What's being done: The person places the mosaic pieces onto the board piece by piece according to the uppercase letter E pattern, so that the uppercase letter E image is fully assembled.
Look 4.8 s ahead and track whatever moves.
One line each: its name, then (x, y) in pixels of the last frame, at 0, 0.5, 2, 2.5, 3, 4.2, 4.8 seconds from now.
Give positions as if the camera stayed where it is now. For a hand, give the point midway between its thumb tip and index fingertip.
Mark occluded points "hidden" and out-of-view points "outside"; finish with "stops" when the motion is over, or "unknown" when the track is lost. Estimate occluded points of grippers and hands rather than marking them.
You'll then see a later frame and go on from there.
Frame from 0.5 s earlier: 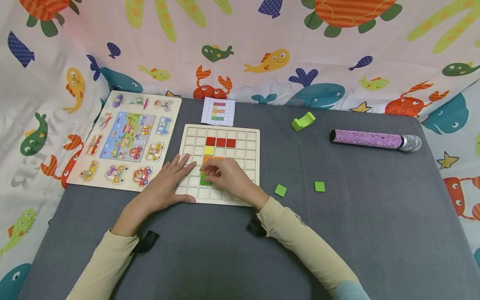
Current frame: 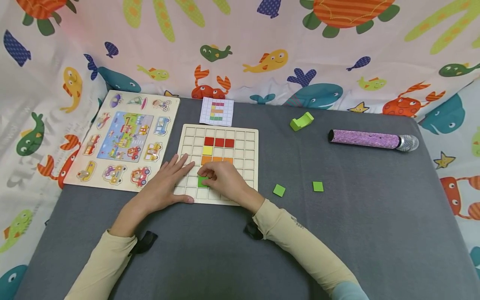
green square mosaic tile: (279, 191) (279, 191) (282, 185) hidden hidden (215, 182) (215, 182)
right hand: (203, 179) (204, 180) (278, 184) (263, 172) (222, 174) (227, 173) (298, 170)

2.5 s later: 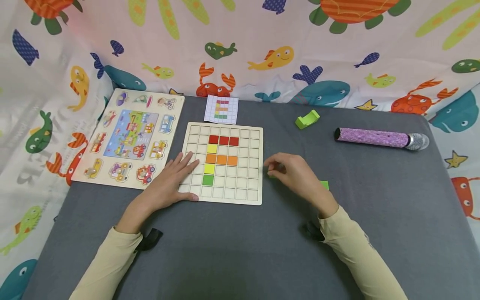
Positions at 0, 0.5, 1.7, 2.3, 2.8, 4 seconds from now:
green square mosaic tile: (325, 185) (325, 185) (325, 185) (325, 185) (324, 184) (270, 174)
right hand: (267, 171) (227, 173) (231, 172) (304, 169) (316, 181) (270, 170)

